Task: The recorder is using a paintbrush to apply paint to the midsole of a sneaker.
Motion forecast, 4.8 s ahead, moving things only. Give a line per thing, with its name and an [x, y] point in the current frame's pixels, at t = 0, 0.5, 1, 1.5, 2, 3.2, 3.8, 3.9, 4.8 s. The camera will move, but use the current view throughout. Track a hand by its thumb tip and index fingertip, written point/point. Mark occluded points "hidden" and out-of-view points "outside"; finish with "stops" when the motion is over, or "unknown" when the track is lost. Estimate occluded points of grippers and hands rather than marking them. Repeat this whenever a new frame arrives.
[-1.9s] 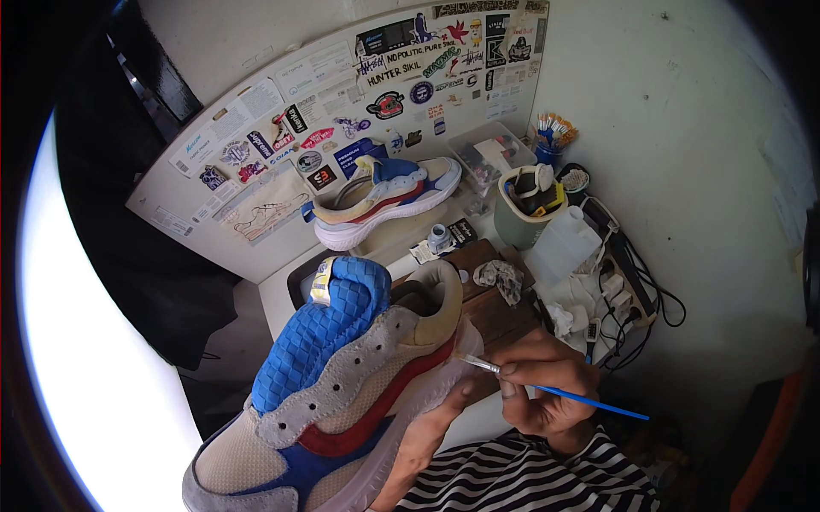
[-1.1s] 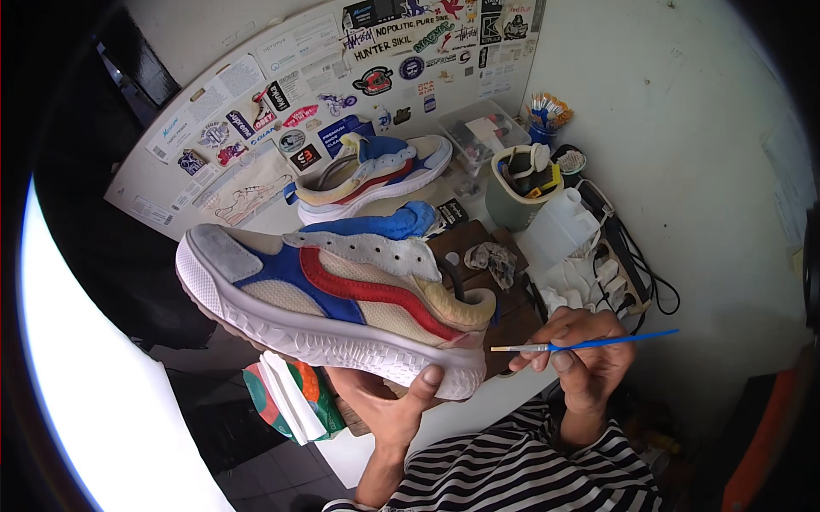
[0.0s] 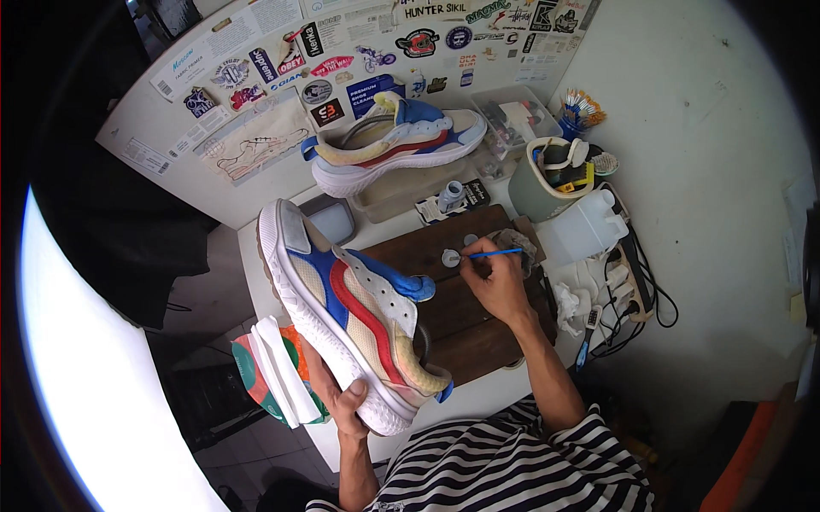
multicolor sneaker with red stripe: [348, 317] [359, 308] [430, 281] [466, 286] [468, 286] [468, 289] [464, 290] [460, 288] [451, 290]
blue-handled paintbrush: [489, 253] [513, 259] [588, 402] [615, 412] [594, 418] [587, 424] [582, 425] stops
left hand: [362, 387]/[305, 323] [377, 379]/[309, 310] [420, 383]/[348, 264] [434, 386]/[385, 253] [440, 382]/[385, 250] [441, 388]/[387, 256] [439, 386]/[383, 254] [437, 385]/[381, 253] [432, 381]/[371, 254]
right hand: [465, 259]/[470, 255] [485, 266]/[490, 260] [554, 408]/[567, 398] [570, 420]/[584, 406] [556, 434]/[554, 402] [532, 428]/[543, 409] [531, 423]/[540, 409] [533, 425]/[541, 411] [531, 424]/[538, 416]

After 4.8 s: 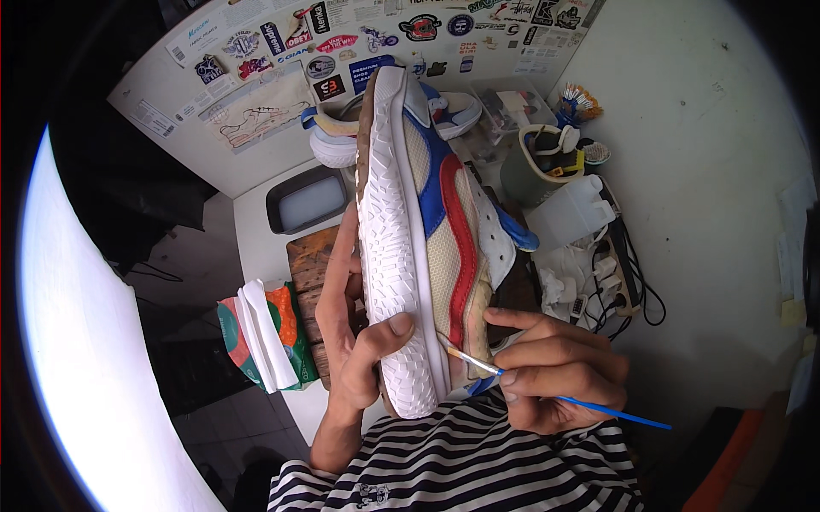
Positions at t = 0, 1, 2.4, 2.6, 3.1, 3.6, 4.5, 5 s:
multicolor sneaker with red stripe: [429, 246] [426, 244] [333, 319] [343, 311] stops
blue-handled paintbrush: [557, 396] [574, 392] [481, 229] [485, 230] [503, 300] [482, 308] stops
left hand: [403, 332]/[356, 211] [406, 327]/[358, 214] [392, 341]/[313, 358] [404, 332]/[323, 346] [400, 332]/[319, 347] unknown
right hand: [502, 385]/[509, 376] [527, 378]/[534, 372] [458, 235]/[463, 231] [463, 234]/[467, 230] [480, 299]/[486, 291] [449, 313]/[455, 303] stops

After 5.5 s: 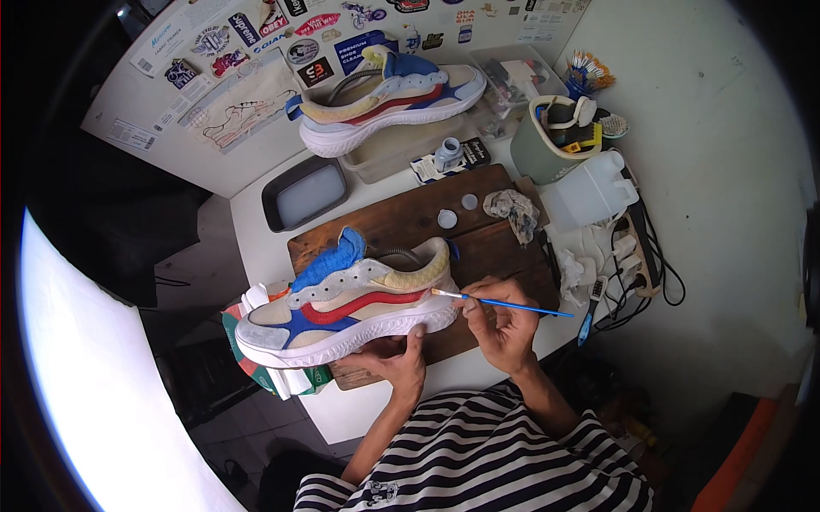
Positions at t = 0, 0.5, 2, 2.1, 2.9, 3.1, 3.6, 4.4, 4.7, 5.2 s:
blue-handled paintbrush: [501, 303] [493, 318] [497, 331] [494, 333] [504, 312] [495, 313] [501, 219] [505, 219] [521, 247] [498, 295]
right hand: [466, 305]/[474, 296] [458, 314]/[465, 306] [457, 322]/[464, 313] [457, 323]/[463, 315] [465, 312]/[472, 301] [462, 310]/[467, 303] [476, 220]/[478, 218] [477, 220]/[480, 220] [503, 246]/[503, 242] [468, 300]/[471, 290]

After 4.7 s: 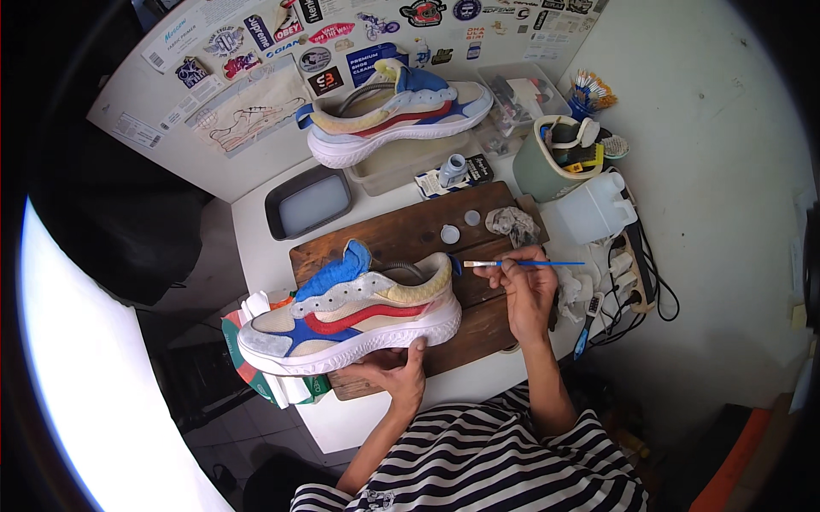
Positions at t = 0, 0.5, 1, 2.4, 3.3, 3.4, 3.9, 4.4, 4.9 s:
blue-handled paintbrush: [523, 264] [500, 310] [496, 317] [496, 320] [506, 314] [499, 319] [517, 262] [518, 234] [496, 234]
right hand: [505, 263]/[505, 259] [471, 315]/[474, 305] [465, 319]/[468, 310] [464, 319]/[471, 312] [468, 316]/[474, 306] [464, 319]/[469, 310] [493, 264]/[495, 256] [497, 230]/[497, 223] [471, 237]/[471, 230]

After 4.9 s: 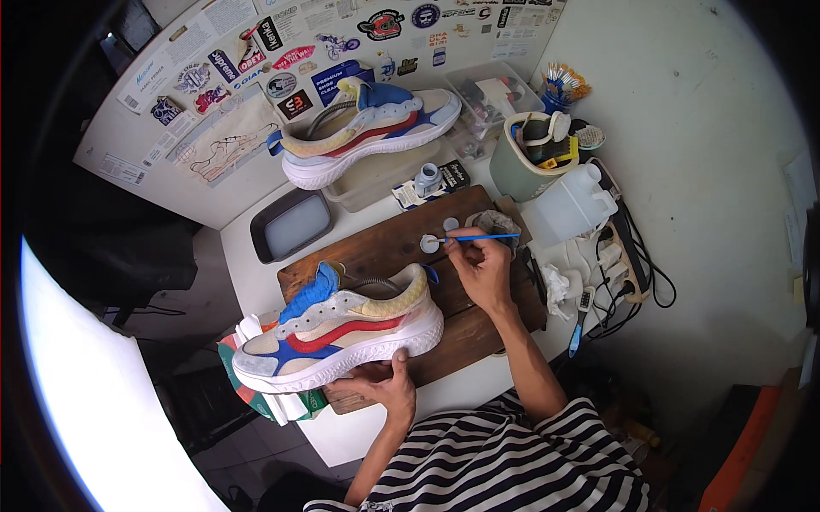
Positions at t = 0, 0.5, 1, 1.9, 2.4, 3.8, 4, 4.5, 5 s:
blue-handled paintbrush: [477, 238] [474, 236] [505, 251] [483, 312] [480, 320] [475, 326] stops
right hand: [452, 244]/[452, 236] [451, 244]/[450, 237] [485, 253]/[483, 244] [454, 320]/[451, 310] [453, 325]/[451, 313] [443, 332]/[446, 321] stops

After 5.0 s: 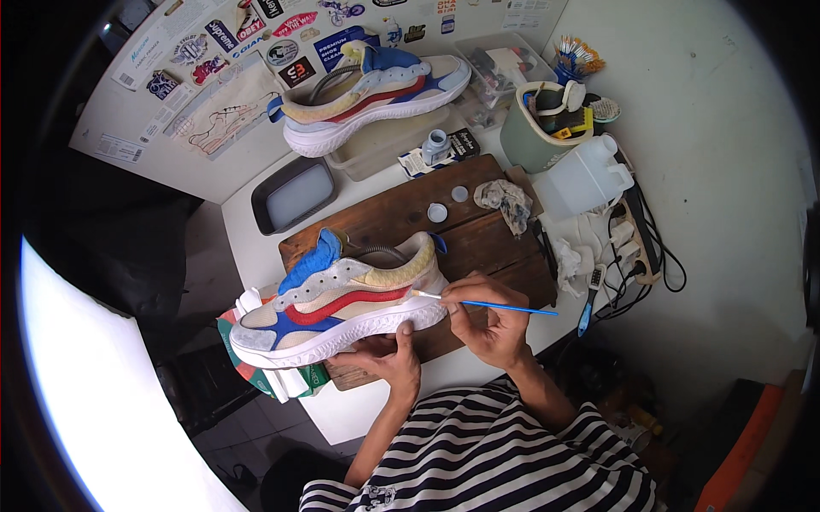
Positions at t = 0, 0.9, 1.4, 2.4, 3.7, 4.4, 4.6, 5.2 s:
blue-handled paintbrush: [486, 303] [487, 302] [484, 307] [492, 299] [514, 239] [484, 214] [515, 230] [488, 281]
right hand: [452, 304]/[454, 295] [452, 305]/[454, 293] [448, 309]/[451, 297] [462, 299]/[464, 290] [485, 241]/[487, 229] [460, 220]/[461, 212] [486, 232]/[489, 220] [463, 284]/[459, 273]

